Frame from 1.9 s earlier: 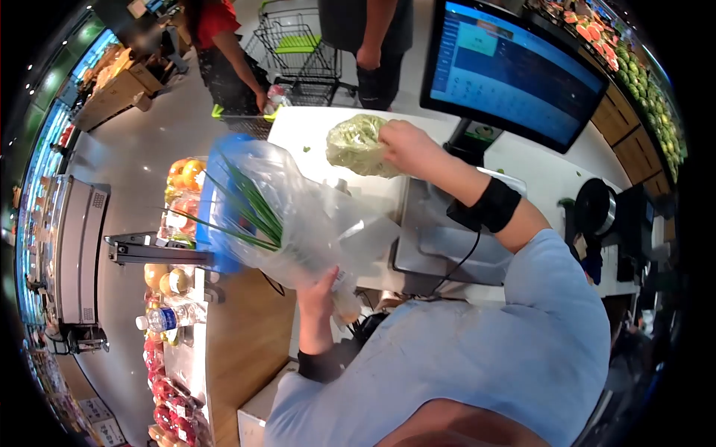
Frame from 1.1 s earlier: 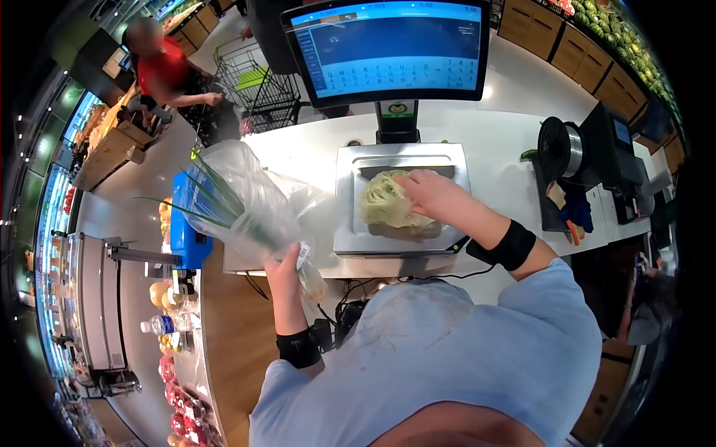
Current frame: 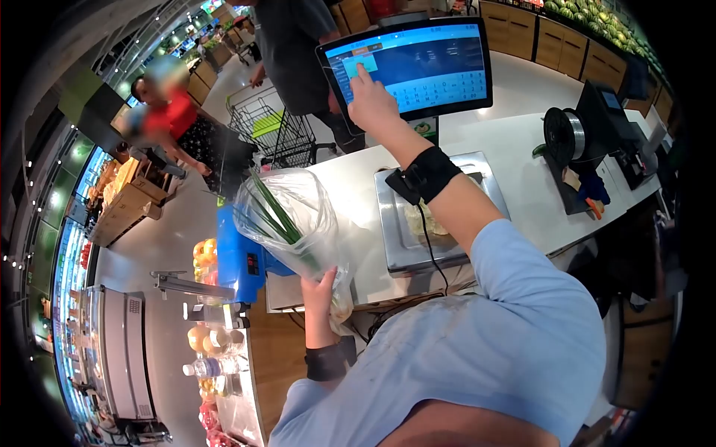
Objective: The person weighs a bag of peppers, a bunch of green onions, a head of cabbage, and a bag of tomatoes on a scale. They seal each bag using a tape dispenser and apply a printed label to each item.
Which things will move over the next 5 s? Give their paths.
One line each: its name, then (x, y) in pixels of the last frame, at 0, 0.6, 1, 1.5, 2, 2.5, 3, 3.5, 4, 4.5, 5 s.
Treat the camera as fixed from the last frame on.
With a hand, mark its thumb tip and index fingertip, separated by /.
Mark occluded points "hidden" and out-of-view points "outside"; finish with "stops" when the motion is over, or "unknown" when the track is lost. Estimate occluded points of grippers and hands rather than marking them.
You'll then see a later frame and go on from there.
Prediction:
clear plastic bag with green onions: (296, 232) (321, 225) (324, 229) (358, 249) (364, 253) (369, 263) (330, 276) (342, 306) (350, 300) (369, 261) (365, 276)
pale green cabbage head: (425, 218) (425, 218) (425, 218) (429, 208) (438, 195) (400, 247) (352, 258) (334, 304) (354, 301) (358, 278) (348, 290)
left hand: (333, 268)/(323, 257) (348, 263)/(341, 251) (327, 259)/(289, 239) (342, 260)/(341, 262) (356, 294)/(349, 287) (359, 288)/(361, 283) (367, 284)/(367, 276) (400, 298)/(392, 294) (327, 292)/(313, 301) (347, 261)/(331, 275) (348, 259)/(343, 237)
right hand: (357, 103)/(358, 85) (347, 196)/(333, 192) (342, 213)/(329, 211) (438, 212)/(422, 172) (455, 201)/(441, 181) (394, 251)/(401, 261) (351, 247)/(351, 265) (370, 312)/(358, 311) (360, 279)/(357, 284) (348, 265)/(345, 256) (334, 246)/(315, 244)

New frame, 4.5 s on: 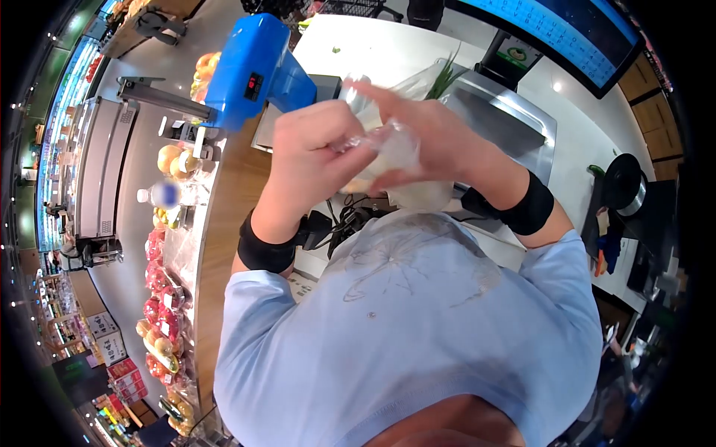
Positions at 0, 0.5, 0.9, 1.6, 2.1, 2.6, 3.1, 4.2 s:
clear plastic bag with green onions: (408, 151) (390, 165) (424, 124) (413, 129) (393, 117) (408, 101) (424, 129) (342, 213)
pale green cabbage head: (420, 190) (399, 179) (457, 140) (449, 139) (426, 124) (450, 112) (485, 153) (361, 232)
white printed cabbage label: hidden hidden hidden (518, 218) (541, 222) (407, 141) (405, 142) (311, 206)
left hand: (379, 133)/(348, 142) (378, 130)/(386, 101) (396, 48)/(401, 42) (330, 11)/(357, 24) (281, 3)/(295, 12) outside/(357, 2) (378, 51)/(384, 36) (355, 63)/(336, 58)
right hand: (378, 139)/(378, 126) (373, 105)/(349, 89) (591, 186)/(602, 180) (522, 220)/(522, 218) (551, 227)/(551, 223) (419, 147)/(428, 127) (388, 163)/(429, 118) (281, 194)/(281, 181)

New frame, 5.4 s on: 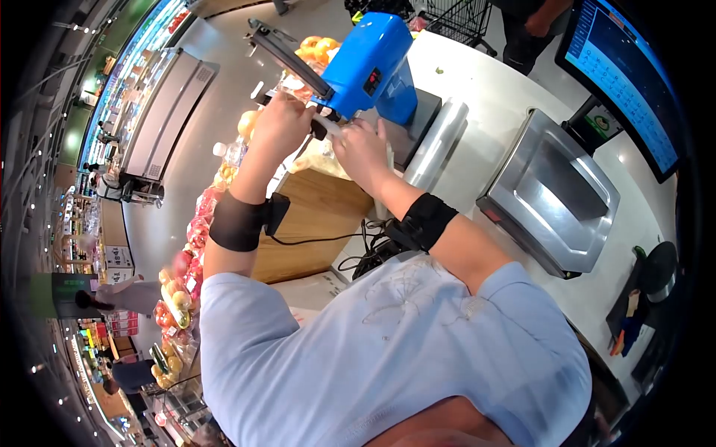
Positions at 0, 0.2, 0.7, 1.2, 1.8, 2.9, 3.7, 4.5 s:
clear plastic bag with green onions: (324, 160) (334, 162) (321, 160) (389, 173) (490, 71) outside stops
pale green cabbage head: (385, 155) (377, 150) (387, 160) (400, 174) (499, 73) outside outside hidden
left hand: (315, 108)/(304, 115) (303, 106)/(295, 120) (299, 104)/(295, 117) (391, 87)/(375, 97) (492, 11)/(482, 21) (515, 218)/(510, 218) (497, 209)/(493, 215) (522, 215)/(522, 220)
right hand: (338, 138)/(342, 141) (331, 134)/(333, 136) (327, 134)/(328, 131) (392, 148)/(393, 125) (573, 193)/(580, 172) (515, 218)/(503, 206) (503, 225)/(494, 206) (526, 239)/(521, 210)

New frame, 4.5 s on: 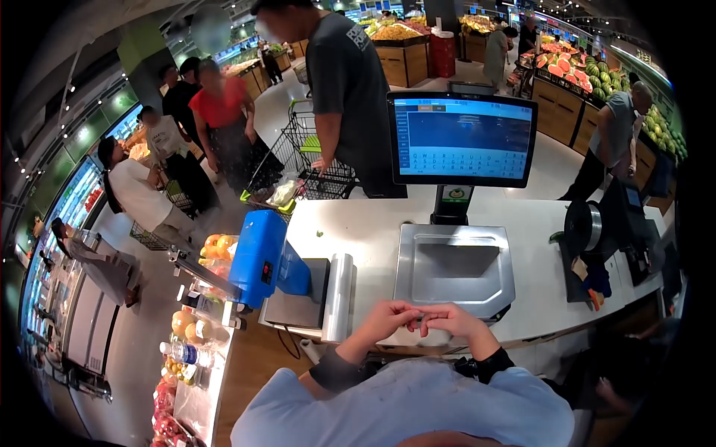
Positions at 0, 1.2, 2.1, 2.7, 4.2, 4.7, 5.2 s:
clear plastic bag of tomatoes: hidden (194, 229) (194, 229) (339, 232) (457, 269) stops
left hand: (415, 312)/(418, 315) (411, 301)/(419, 306) (389, 313)/(396, 317) (377, 322)/(384, 326) (434, 287)/(430, 257) (417, 219)/(418, 208) (425, 156)/(426, 147)
right hand: (429, 325)/(413, 309) (428, 316)/(412, 297) (377, 255)/(375, 249) (344, 236)/(359, 206) (501, 253)/(496, 245) (541, 261)/(530, 270) (539, 268)/(528, 278)

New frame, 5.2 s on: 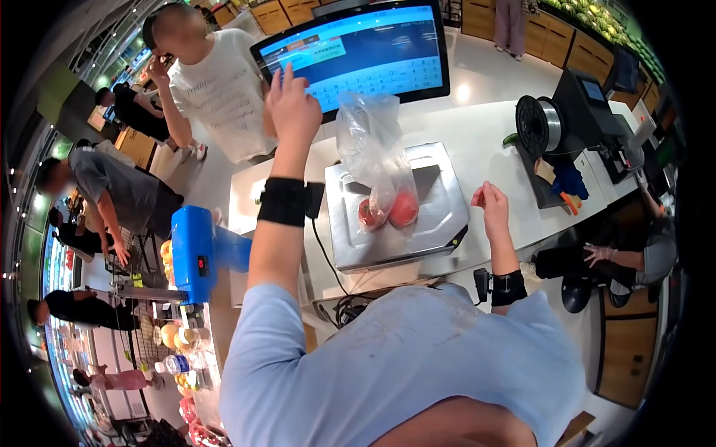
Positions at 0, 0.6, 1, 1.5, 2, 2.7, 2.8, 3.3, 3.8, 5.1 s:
clear plastic bag of tomatoes: (387, 205) (387, 205) (395, 204) (388, 201) (396, 198) (369, 216) (370, 217) (358, 228) (287, 282) (216, 324)
white printed tomato label: hidden hidden (469, 242) (471, 243) (395, 216) (374, 213) (372, 217) (341, 260) (298, 282) hidden
left hand: (306, 96)/(304, 86) (358, 204)/(341, 184) (401, 182)/(383, 165) (353, 159)/(365, 166) (322, 184)/(346, 187) (243, 253)/(311, 180) (247, 277)/(313, 176) (293, 189)/(281, 191) (249, 279)/(243, 264) (179, 312)/(173, 308)
right hand: (486, 182)/(477, 196) (490, 219)/(487, 224) (464, 246)/(469, 239) (473, 243)/(475, 243) (417, 218)/(426, 197) (371, 242)/(379, 182) (378, 235)/(374, 175) (382, 226)/(390, 175) (263, 299)/(238, 279) (209, 319)/(207, 316)

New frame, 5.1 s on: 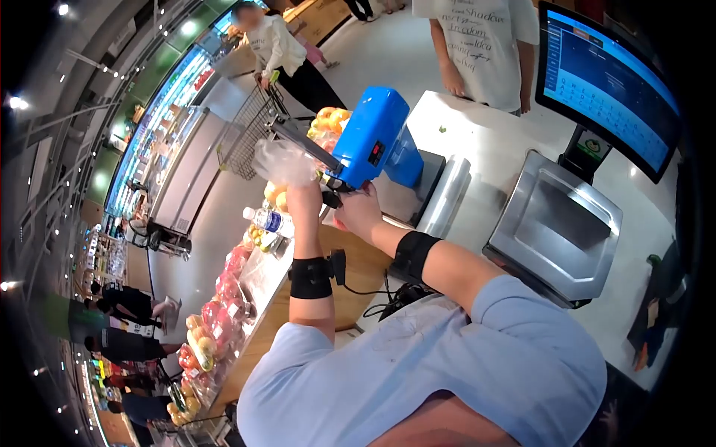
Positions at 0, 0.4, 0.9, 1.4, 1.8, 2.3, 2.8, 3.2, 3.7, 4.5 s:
clear plastic bag of tomatoes: (341, 212) (389, 227) (465, 174) (434, 82) (434, 82) (434, 82) (434, 82) (434, 82) (434, 82) hidden
white printed tomato label: hidden (391, 221) (411, 148) (427, 83) hidden hidden hidden hidden hidden hidden
roll of clear plastic: (444, 199) (444, 199) (444, 199) (440, 203) (445, 195) (453, 218) (451, 214) (451, 221) (453, 201) (452, 208)
left hand: (315, 179)/(310, 172) (378, 170)/(353, 148) (454, 223)/(448, 209) (436, 209)/(431, 204) (450, 211)/(441, 197) (444, 218)/(450, 218) (451, 213)/(449, 210) (462, 217)/(448, 206) (459, 214)/(443, 191) (462, 210)/(447, 197)
right hand: (342, 205)/(340, 200) (390, 203)/(386, 205) (470, 150)/(465, 155) (481, 155)/(481, 161) (458, 202)/(459, 210) (472, 210)/(462, 213) (483, 207)/(472, 207) (476, 185)/(464, 185) (439, 180)/(461, 157) (474, 256)/(477, 254)

